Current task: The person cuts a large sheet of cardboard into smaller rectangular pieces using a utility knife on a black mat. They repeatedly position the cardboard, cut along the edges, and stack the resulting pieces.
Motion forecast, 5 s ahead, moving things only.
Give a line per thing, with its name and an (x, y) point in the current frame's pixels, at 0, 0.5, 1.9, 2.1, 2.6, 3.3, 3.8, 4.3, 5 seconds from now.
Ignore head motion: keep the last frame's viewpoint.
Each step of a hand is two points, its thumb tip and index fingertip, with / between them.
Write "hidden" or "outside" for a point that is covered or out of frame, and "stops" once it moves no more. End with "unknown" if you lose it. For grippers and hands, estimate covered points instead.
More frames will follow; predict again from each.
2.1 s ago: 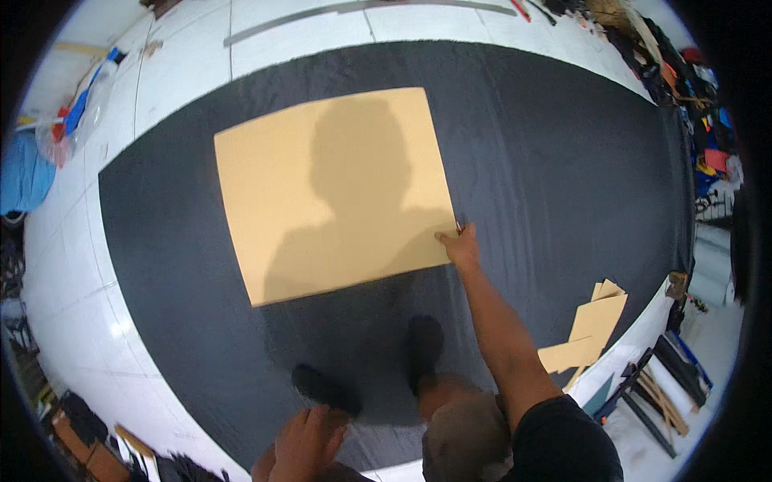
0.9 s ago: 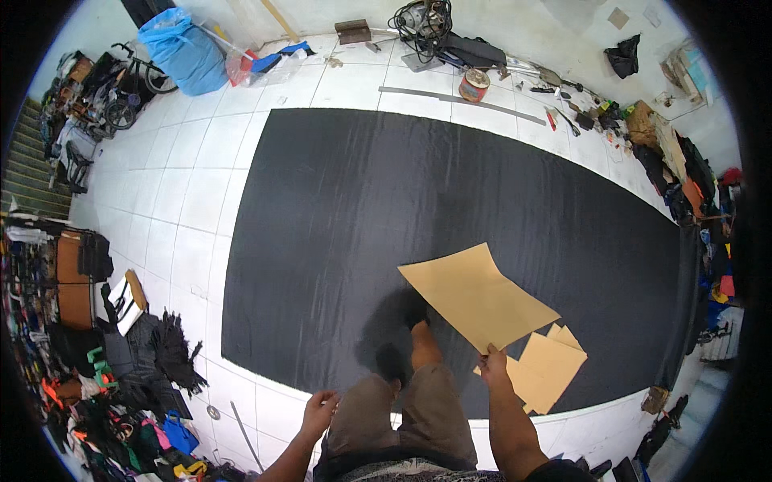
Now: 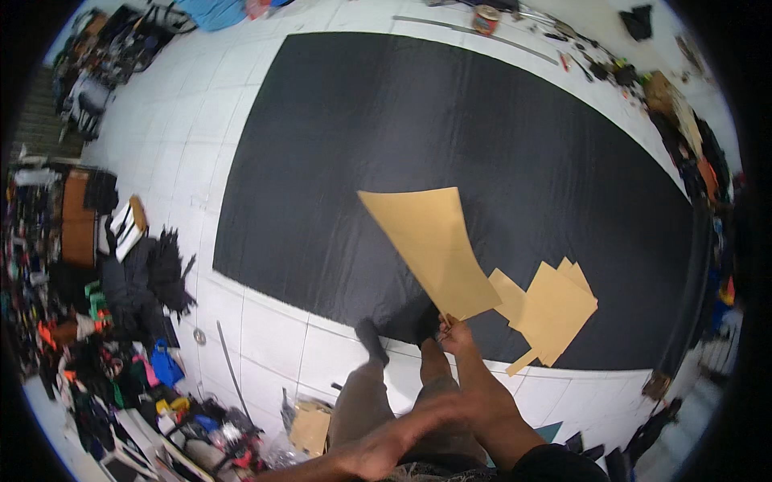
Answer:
large tan cardboard sheet: (432, 247) (342, 220) (355, 74) stops
large tan cardboard sheet: (555, 311) (555, 311) (555, 311) (555, 311) (555, 311) (566, 307) (565, 296) (594, 317) (557, 337)
small marking pencil: (445, 321) (348, 292) hidden hidden hidden hidden hidden (592, 349) hidden
left hand: (409, 444)/(455, 398) (354, 434)/(337, 408) (448, 481)/(439, 468) (442, 455)/(434, 439) (423, 393)/(424, 381) (449, 380)/(452, 362) (443, 370)/(444, 352) (458, 377)/(461, 360) (415, 316)/(412, 302)
right hand: (447, 313)/(445, 310) (342, 293)/(350, 285) outside outside (508, 326)/(521, 315) (545, 325)/(560, 324) (567, 330)/(564, 333) (595, 340)/(593, 343) (522, 331)/(524, 328)

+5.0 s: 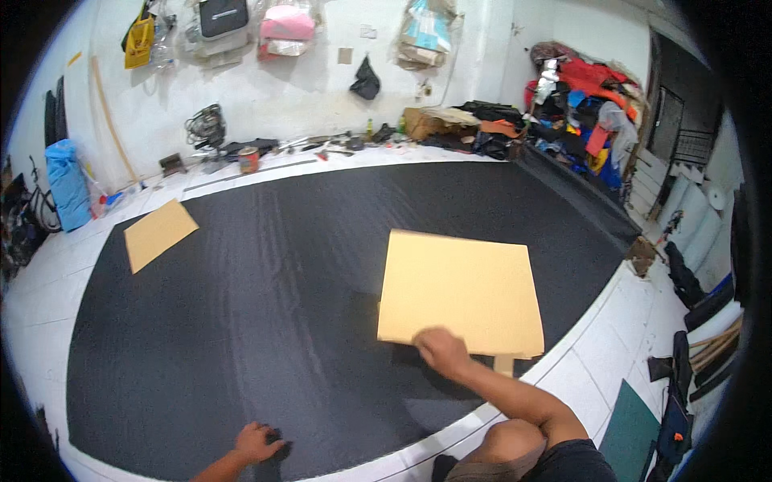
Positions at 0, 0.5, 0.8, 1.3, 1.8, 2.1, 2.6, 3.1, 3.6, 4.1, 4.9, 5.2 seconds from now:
large tan cardboard sheet: (461, 293) (334, 392) (327, 412) (326, 429) (331, 423) (340, 404) (358, 386) (356, 387) (326, 369) (343, 333) (306, 315) (292, 372)
small marking pencil: hidden hidden hidden hidden (463, 337) (459, 350) (454, 370) (447, 391) (418, 376) hidden hidden hidden
left hand: (284, 446)/(274, 434) (311, 438)/(312, 435) (275, 452)/(270, 443) (247, 462)/(243, 459) (253, 468)/(250, 469) (261, 455)/(260, 457) (253, 461)/(246, 434) (258, 460)/(247, 435) (254, 455)/(245, 435) (248, 457)/(241, 439) (257, 425)/(260, 432) (224, 408)/(255, 420)
right hand: (421, 347)/(418, 340) (349, 461)/(343, 452) (396, 398)/(407, 393) (437, 360)/(442, 348) (461, 339)/(467, 331) (403, 427)/(408, 407) (425, 409)/(443, 383) (430, 402)/(450, 393) (406, 379)/(405, 372) (424, 357)/(425, 351) (395, 389)/(380, 381) (383, 411)/(362, 408)

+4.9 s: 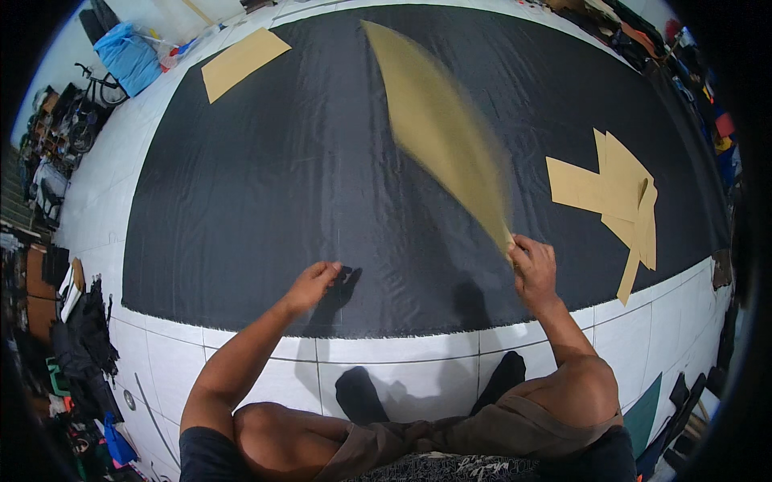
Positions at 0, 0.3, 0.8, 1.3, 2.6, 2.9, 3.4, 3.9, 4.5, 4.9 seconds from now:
large tan cardboard sheet: (444, 135) (405, 203) (415, 242) (416, 239) (493, 189) (475, 224) (413, 239) stops
left hand: (340, 264)/(339, 272) (304, 240)/(338, 257) (356, 302)/(353, 294) (352, 294)/(350, 273) (338, 260)/(327, 233) (332, 318)/(328, 286) (334, 306)/(328, 276) (342, 303)/(340, 270) stops
right hand: (517, 259)/(508, 244) (491, 280)/(471, 270) (482, 316)/(472, 306) (472, 326)/(468, 306) (565, 231)/(565, 214) (530, 276)/(534, 268) (480, 283)/(488, 275) (479, 278)/(489, 271) (482, 285)/(494, 273) (481, 286)/(492, 273)

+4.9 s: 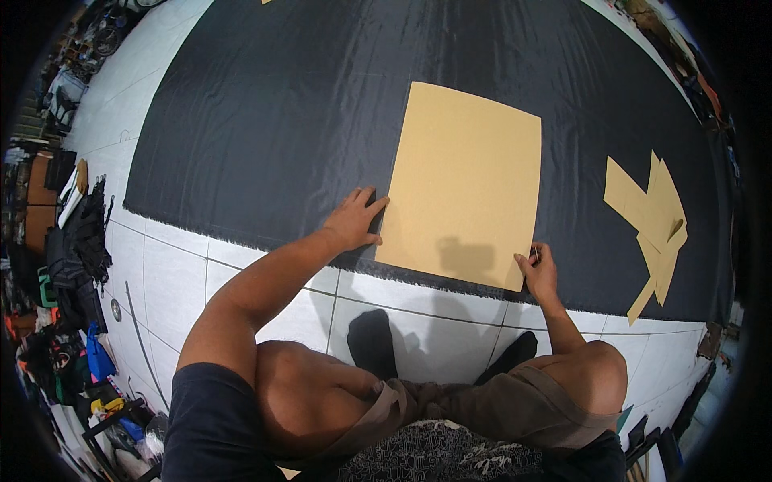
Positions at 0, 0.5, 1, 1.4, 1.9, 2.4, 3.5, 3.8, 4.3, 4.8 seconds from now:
large tan cardboard sheet: (463, 183) (464, 183) (462, 182) (462, 180) (463, 180) (464, 182) (468, 180) (518, 177) (531, 218) (485, 225)
left hand: (378, 243)/(386, 197) (378, 243)/(386, 199) (377, 243)/(385, 198) (378, 243)/(385, 198) (378, 242)/(385, 197) (378, 242)/(385, 197) (379, 240)/(383, 198) (381, 237)/(381, 200) (382, 237)/(384, 203) (381, 248)/(395, 217)
right hand: (519, 258)/(531, 248) (518, 258)/(532, 248) (518, 256)/(531, 244) (517, 255)/(530, 244) (518, 256)/(530, 243) (516, 259)/(532, 240) (516, 260)/(530, 242) (515, 268)/(528, 252) (523, 270)/(538, 250) (509, 277)/(512, 261)

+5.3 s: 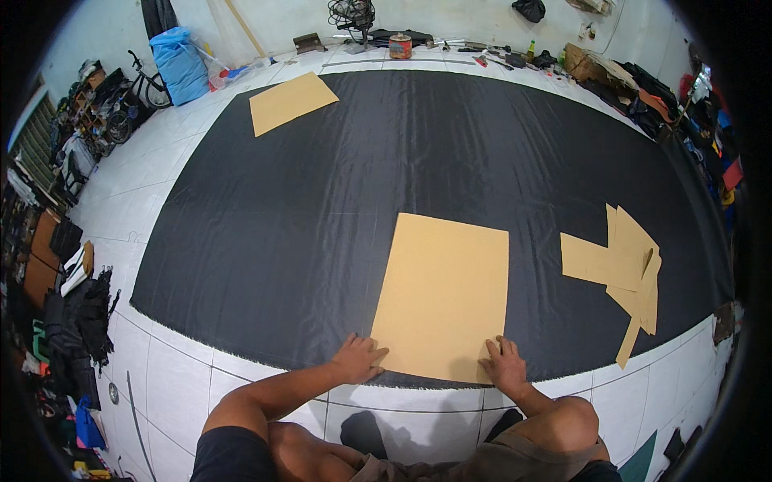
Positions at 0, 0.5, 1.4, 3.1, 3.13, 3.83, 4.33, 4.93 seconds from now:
left hand: (380, 370)/(383, 349) (363, 343)/(365, 310) (363, 346)/(367, 309) (364, 352)/(368, 312) (363, 352)/(368, 312) (357, 352)/(359, 312) (362, 310)/(354, 285) (379, 246)/(368, 238)
right hand: (482, 364)/(490, 345) (483, 358)/(487, 339) (485, 356)/(488, 338) (486, 360)/(491, 340) (486, 360)/(491, 339) (479, 360)/(484, 339) (552, 296)/(560, 293) (548, 226)/(559, 224)

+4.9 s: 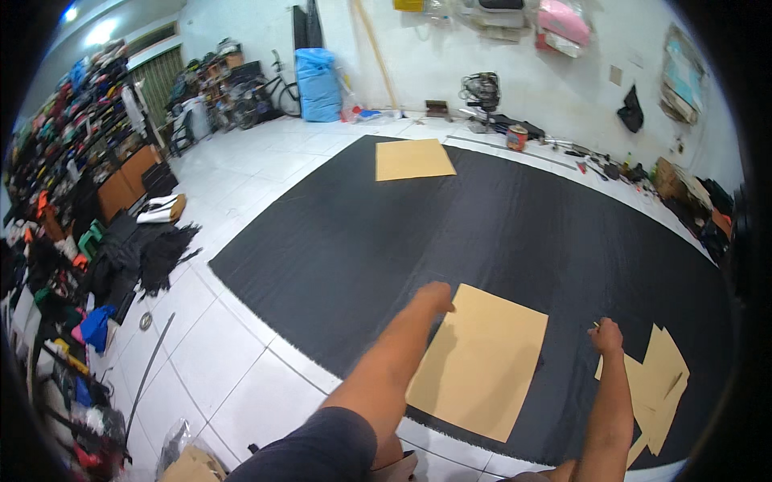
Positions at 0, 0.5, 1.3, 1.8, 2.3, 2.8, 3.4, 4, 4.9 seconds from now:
small marking pencil: (596, 324) hidden hidden (593, 290) hidden hidden hidden hidden (613, 356)
left hand: (454, 305)/(446, 296) (584, 277)/(584, 269) (549, 262)/(548, 264) (480, 242)/(475, 251) (395, 268)/(387, 267) (402, 273)/(395, 277) (405, 274)/(400, 279) (413, 288)/(404, 291) (411, 295)/(406, 295)
right hand: (592, 326)/(601, 326) (591, 269)/(589, 280) (565, 283)/(556, 269) (586, 298)/(589, 289) (612, 364)/(617, 364) (608, 360)/(612, 358) (605, 357)/(611, 355) (605, 364)/(613, 362) (609, 360)/(616, 356)

